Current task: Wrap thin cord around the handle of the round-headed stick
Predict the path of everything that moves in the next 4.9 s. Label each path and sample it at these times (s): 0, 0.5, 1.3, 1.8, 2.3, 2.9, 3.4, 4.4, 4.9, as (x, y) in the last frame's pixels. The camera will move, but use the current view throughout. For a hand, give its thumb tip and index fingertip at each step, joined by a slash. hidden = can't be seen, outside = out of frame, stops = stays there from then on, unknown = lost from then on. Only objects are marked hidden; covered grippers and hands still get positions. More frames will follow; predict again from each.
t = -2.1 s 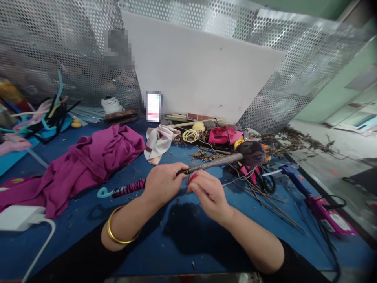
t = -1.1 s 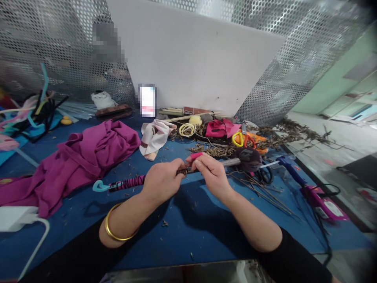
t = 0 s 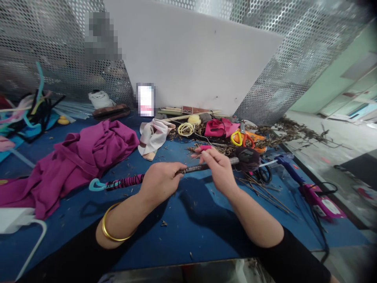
round-headed wrapped stick: (184, 171) (173, 159) (181, 163) (184, 165) (185, 165) (185, 169) (184, 173) (184, 172) (176, 162)
thin grey cord: (194, 162) (218, 144) (216, 169) (221, 170) (222, 175) (227, 172) (231, 172) (192, 166) (216, 146)
left hand: (180, 173)/(187, 168) (169, 162)/(174, 157) (179, 169)/(181, 163) (183, 171)/(185, 164) (182, 169)/(186, 164) (182, 172)/(187, 170) (181, 174)/(187, 171) (183, 174)/(188, 170) (173, 164)/(177, 161)
right hand: (203, 152)/(203, 164) (269, 129)/(265, 137) (181, 176)/(178, 177) (193, 181)/(187, 191) (186, 190)/(193, 201) (192, 176)/(191, 188) (196, 163)/(193, 172) (196, 162)/(196, 172) (264, 132)/(261, 139)

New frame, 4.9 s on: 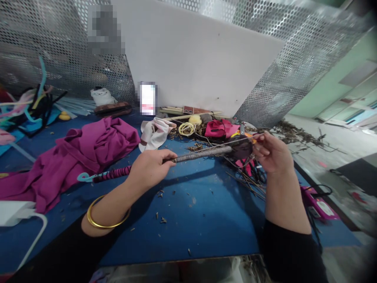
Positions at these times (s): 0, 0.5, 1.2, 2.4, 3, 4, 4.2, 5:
round-headed wrapped stick: (176, 160) (182, 164) (181, 161) (183, 170) (183, 171) (185, 169) (185, 170) (176, 155)
thin grey cord: (216, 146) (218, 154) (224, 170) (230, 168) (231, 168) (194, 164) (194, 163) (219, 145)
left hand: (173, 163)/(177, 159) (182, 169)/(181, 164) (183, 167)/(180, 163) (181, 173)/(187, 170) (181, 174)/(187, 170) (182, 172)/(185, 166) (182, 172)/(188, 166) (171, 158)/(175, 154)

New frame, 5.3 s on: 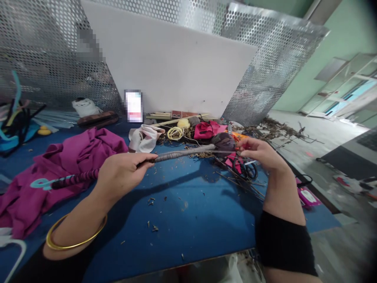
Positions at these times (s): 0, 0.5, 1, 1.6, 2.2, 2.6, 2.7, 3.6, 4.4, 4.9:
round-headed wrapped stick: (157, 159) (160, 166) (169, 163) (172, 164) (178, 172) (177, 173) (176, 174) (178, 177) (174, 171) (169, 169)
thin grey cord: (206, 152) (198, 164) (189, 178) (213, 179) (212, 178) (217, 175) (219, 171) (187, 169) (193, 157) (209, 150)
left hand: (151, 162)/(157, 156) (154, 168)/(161, 163) (164, 167)/(169, 161) (168, 169)/(173, 163) (175, 174)/(179, 169) (174, 177)/(178, 173) (175, 177)/(179, 174) (177, 180)/(180, 176) (171, 173)/(174, 168) (165, 171)/(168, 167)

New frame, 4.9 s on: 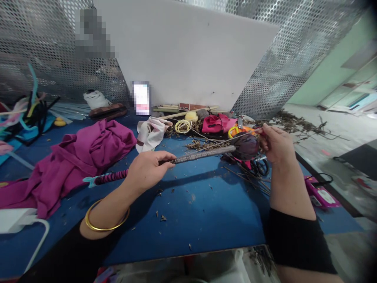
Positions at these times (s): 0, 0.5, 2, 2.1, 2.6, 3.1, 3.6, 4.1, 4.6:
round-headed wrapped stick: (176, 161) (177, 160) (185, 167) (186, 168) (184, 171) stops
thin grey cord: (218, 144) (204, 169) (219, 164) (220, 164) (230, 165) (192, 168) stops
left hand: (172, 164)/(175, 160) (176, 165)/(177, 161) (183, 172)/(188, 167) (183, 172)/(189, 167) (182, 174)/(189, 173) (182, 176)/(190, 170) (184, 176)/(187, 172) (183, 177)/(188, 173) (184, 176)/(186, 171)
right hand: (263, 126)/(260, 133) (241, 135)/(240, 131) (182, 196)/(191, 205) (182, 197)/(191, 206) (197, 170)/(194, 180) (196, 164)/(191, 171) (195, 160)/(189, 164) (195, 166)/(191, 174) (196, 161)/(190, 166)

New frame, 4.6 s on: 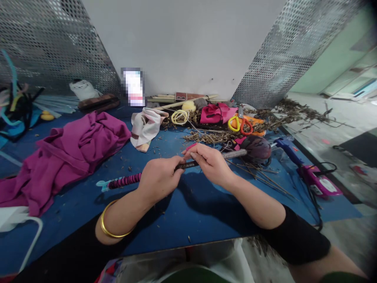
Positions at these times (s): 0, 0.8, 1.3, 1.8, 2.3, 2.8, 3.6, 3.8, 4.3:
round-headed wrapped stick: (183, 166) (180, 160) (170, 154) (171, 152) (174, 154) (175, 157) (175, 161) (176, 161) (178, 162)
thin grey cord: (189, 158) (198, 151) (217, 135) (215, 143) (211, 155) (181, 179) (183, 176) (173, 146) (177, 150)
left hand: (181, 169)/(183, 164) (176, 163)/(180, 158) (166, 157)/(169, 154) (171, 159)/(172, 155) (174, 160)/(174, 155) (176, 165)/(179, 157) (171, 164)/(179, 164) stops
right hand: (193, 154)/(186, 159) (206, 142)/(205, 148) (267, 113)/(262, 123) unknown

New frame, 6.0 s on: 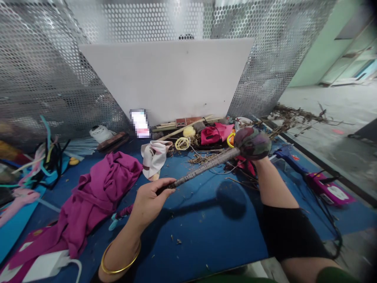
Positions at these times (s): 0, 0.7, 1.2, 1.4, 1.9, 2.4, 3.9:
round-headed wrapped stick: (176, 184) (171, 178) (177, 182) (177, 182) (179, 185) (180, 187) (172, 178)
thin grey cord: (215, 173) (203, 177) (205, 181) (206, 180) (216, 173) (180, 182) (210, 155)
left hand: (172, 188)/(175, 182) (170, 184)/(172, 178) (174, 186)/(178, 179) (174, 186)/(178, 180) (178, 189)/(183, 183) (177, 192)/(183, 186) (168, 183)/(171, 175)
right hand: (239, 135)/(238, 134) (176, 197)/(176, 204) (175, 203)/(184, 212) (174, 204)/(184, 213) (183, 181)/(182, 188) (182, 179)/(180, 186) (225, 149)/(227, 153)

